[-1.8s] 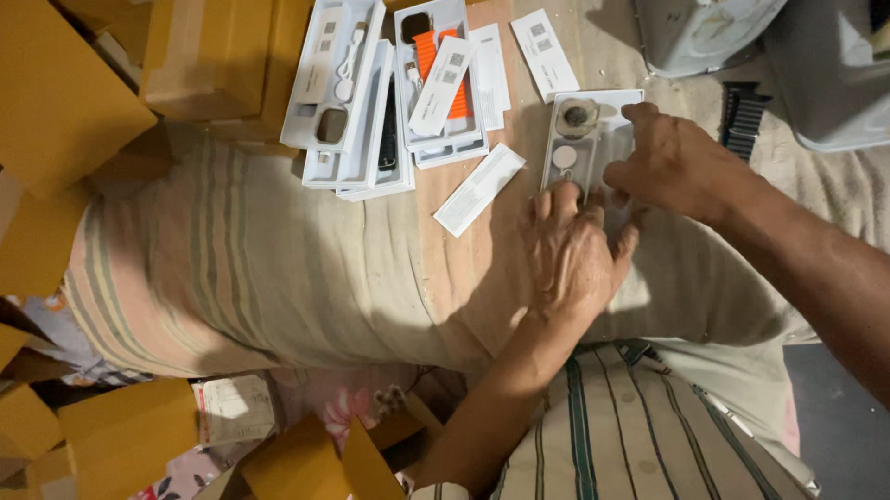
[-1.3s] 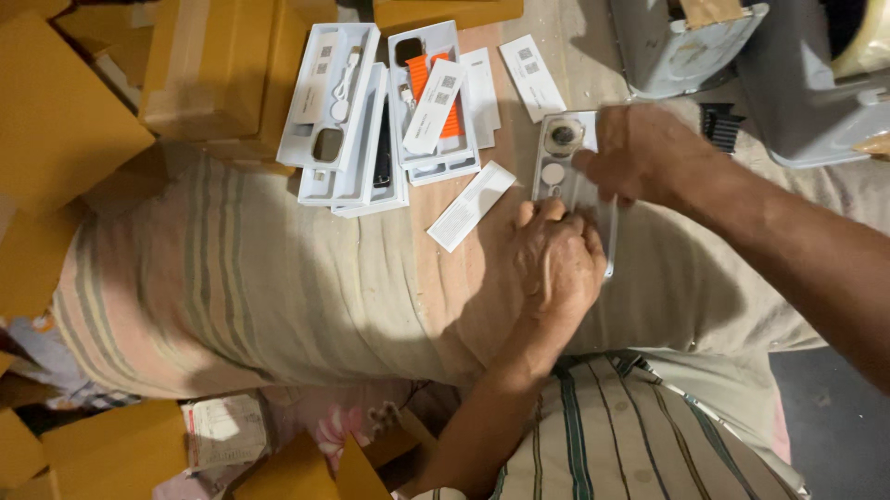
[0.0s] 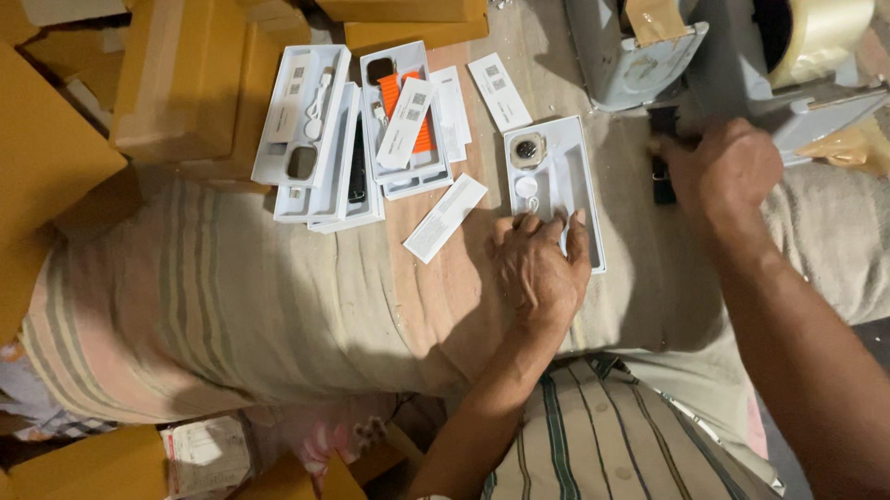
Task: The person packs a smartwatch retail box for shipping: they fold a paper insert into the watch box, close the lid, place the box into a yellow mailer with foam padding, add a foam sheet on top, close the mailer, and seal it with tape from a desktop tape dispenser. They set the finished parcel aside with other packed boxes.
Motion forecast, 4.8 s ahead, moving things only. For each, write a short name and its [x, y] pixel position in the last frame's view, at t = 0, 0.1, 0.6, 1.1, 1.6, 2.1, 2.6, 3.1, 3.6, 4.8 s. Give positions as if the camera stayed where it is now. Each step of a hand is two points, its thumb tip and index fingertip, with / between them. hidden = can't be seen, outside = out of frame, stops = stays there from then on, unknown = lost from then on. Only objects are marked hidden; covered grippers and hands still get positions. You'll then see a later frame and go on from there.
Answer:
black watch strap: [665, 156] [659, 171] [628, 207] [594, 216] [576, 209] [583, 215] [580, 214] [581, 217] [581, 218] [578, 206]
left hand: [579, 218]/[564, 216] [578, 233]/[562, 229] [577, 218]/[559, 233] [577, 222]/[565, 238] [568, 210]/[560, 229] [580, 217]/[567, 212] [592, 230]/[570, 202] [599, 249]/[561, 193] [588, 241]/[576, 207] [576, 231]/[559, 206]
right hand: [648, 144]/[690, 144] [649, 152]/[680, 157] [636, 191]/[644, 191] [594, 200]/[612, 194] [580, 198]/[589, 190] [596, 225]/[595, 209] [604, 220]/[592, 205] [615, 223]/[596, 206] [614, 220]/[600, 206] [600, 235]/[624, 204]

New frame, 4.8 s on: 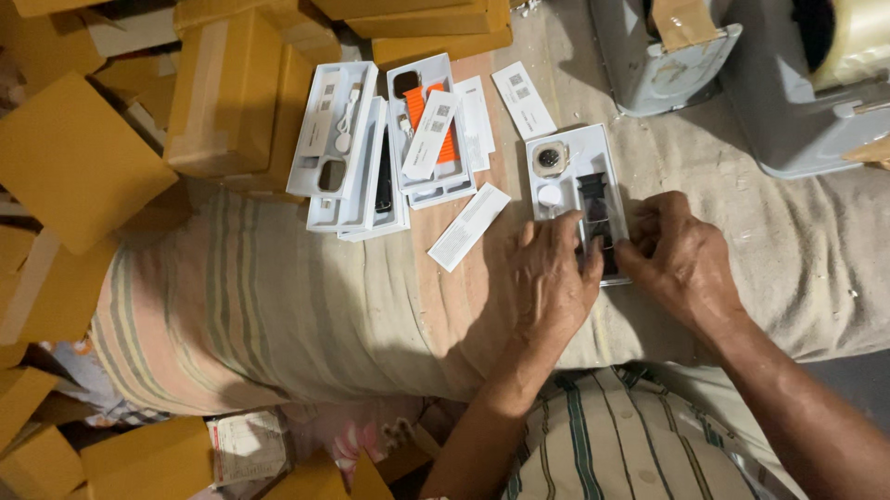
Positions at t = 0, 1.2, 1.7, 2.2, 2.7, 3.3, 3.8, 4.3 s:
black watch strap: [598, 219] [594, 197] [591, 186] [592, 188] [591, 191] [591, 192] [592, 190] [598, 213]
left hand: [597, 243]/[580, 218] [602, 256]/[605, 235] [604, 248]/[602, 233] [605, 258]/[598, 254] [606, 259]/[602, 243] [616, 254]/[613, 234] [608, 261]/[605, 217] [635, 298]/[606, 258]
right hand: [623, 246]/[649, 214] [626, 253]/[655, 223] [617, 252]/[650, 223] [625, 252]/[648, 219] [629, 253]/[649, 220] [626, 254]/[648, 220] [632, 263]/[648, 223] [636, 253]/[649, 216]

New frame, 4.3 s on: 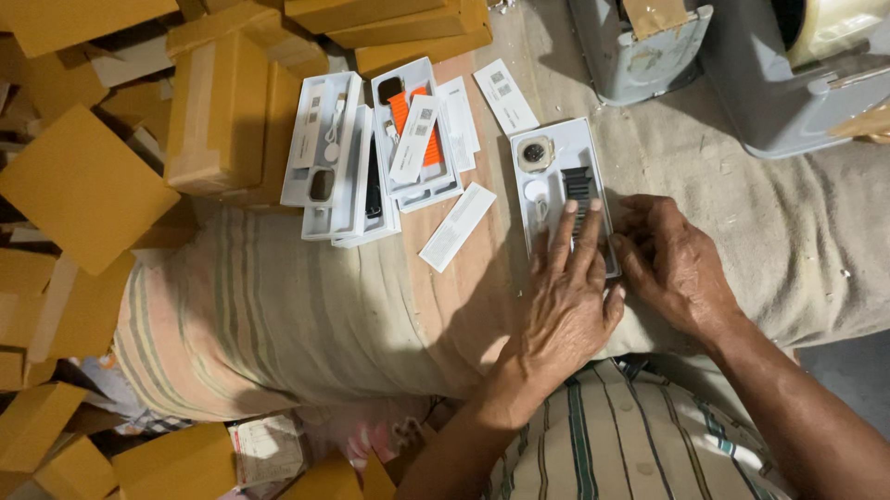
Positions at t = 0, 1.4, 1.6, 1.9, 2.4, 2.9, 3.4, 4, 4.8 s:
white smartwatch box tray: [563, 200] [552, 172] [548, 172] [549, 177] [548, 180] [555, 180] [557, 180] [616, 209] [606, 209]
black watch strap: [581, 206] hidden hidden hidden [572, 165] [579, 182] [582, 188] [611, 232] [586, 231]
left hand: [622, 289]/[593, 251] [561, 263]/[528, 211] [557, 257]/[528, 211] [558, 260]/[529, 222] [553, 272]/[528, 218] [561, 260]/[534, 215] [553, 240]/[507, 196] [582, 261]/[593, 143] [559, 269]/[566, 240]
right hand: [622, 244]/[634, 206] [523, 225]/[567, 141] [523, 224]/[566, 142] [522, 223]/[565, 142] [536, 264]/[574, 183] [536, 297]/[583, 210] [575, 243]/[596, 186] [665, 289]/[661, 252] [614, 269]/[599, 237]

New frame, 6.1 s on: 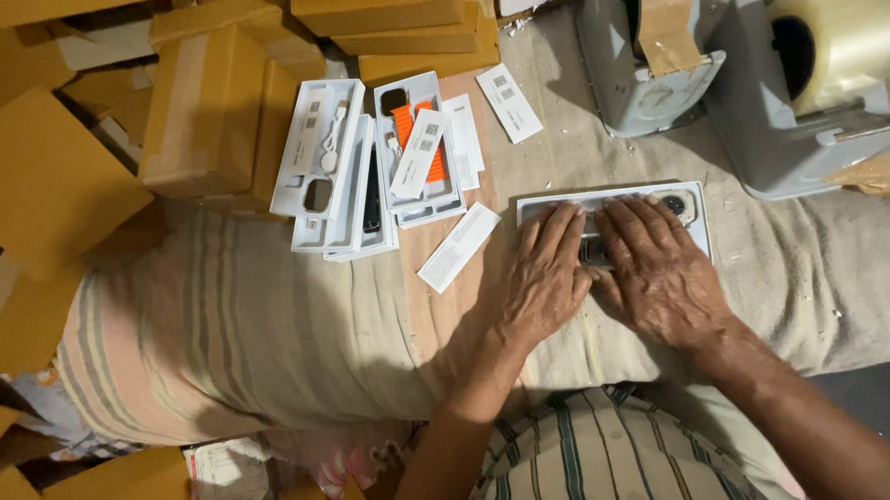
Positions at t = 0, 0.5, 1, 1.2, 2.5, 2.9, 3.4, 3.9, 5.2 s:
white smartwatch box tray: [613, 225] [614, 227] [613, 229] [612, 227] [613, 228] [618, 230] [618, 230] [618, 230] [745, 294]
white paper insert with QR codes: [459, 247] [459, 247] [459, 247] [464, 239] [748, 237] [679, 289] [637, 270] [652, 280] outside
left hand: [580, 266]/[576, 212] [582, 264]/[573, 227] [542, 252]/[515, 217] [473, 260]/[442, 233] [541, 236]/[521, 221] [645, 297]/[628, 259] [640, 293]/[636, 291] [637, 294]/[636, 293] outside/[590, 392]
right hand: [593, 273]/[606, 213] [596, 283]/[596, 225] [701, 233]/[736, 197] [707, 236]/[723, 221] [848, 238]/[808, 237] [750, 251]/[716, 261] [633, 337]/[617, 328] [701, 287]/[688, 279] outside

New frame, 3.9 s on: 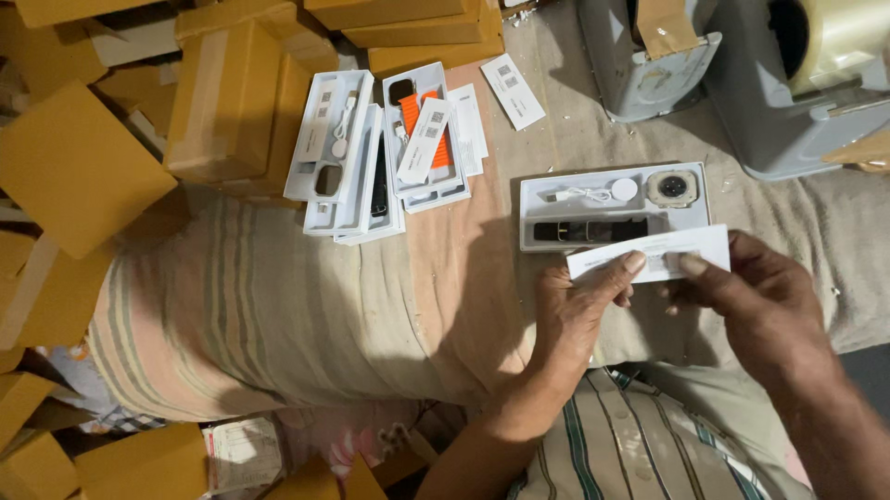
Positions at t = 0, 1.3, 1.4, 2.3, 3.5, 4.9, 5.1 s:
white smartwatch box tray: [613, 208] [709, 240] [718, 249] [600, 223] [659, 191] [645, 194] [604, 232]
black watch strap: [591, 231] hidden hidden [587, 246] [580, 251] stops
white paper insert with QR codes: [648, 257] outside [860, 63] [597, 213] [633, 191] [577, 227] [577, 227]
left hand: [630, 267]/[630, 268] [567, 489]/[559, 327] outside/[582, 349] [559, 227]/[524, 172] [638, 215]/[642, 166] [617, 249]/[587, 146] [582, 274]/[546, 174]
right hand: [696, 262]/[684, 256] outside outside [631, 217]/[650, 206] [819, 205]/[816, 181] outside [884, 132]/[783, 131]

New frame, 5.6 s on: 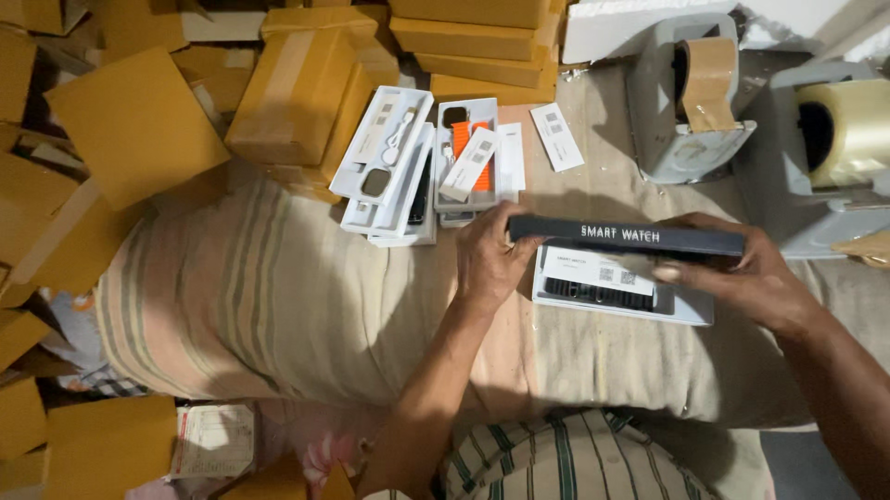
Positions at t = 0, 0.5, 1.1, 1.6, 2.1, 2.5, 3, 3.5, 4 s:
white smartwatch box tray: [623, 287] [623, 287] [610, 318] hidden hidden hidden hidden hidden hidden
black smartwatch box lid: [624, 236] [647, 252] [625, 279] [619, 264] [615, 266] [609, 273] [610, 260] [623, 261] [655, 255]
left hand: [547, 227]/[530, 207] [557, 253]/[566, 222] [549, 324]/[561, 242] [563, 314]/[562, 229] [577, 307]/[562, 217] [565, 315]/[557, 235] [553, 246]/[536, 230] [555, 253]/[549, 244] [656, 271]/[648, 219]
right hand: [679, 261]/[658, 238] [713, 296]/[687, 234] [663, 338]/[650, 250] [656, 319]/[633, 241] [645, 325]/[624, 244] [642, 324]/[611, 248] [628, 315]/[621, 242] [659, 307]/[651, 234] [694, 310]/[693, 257]

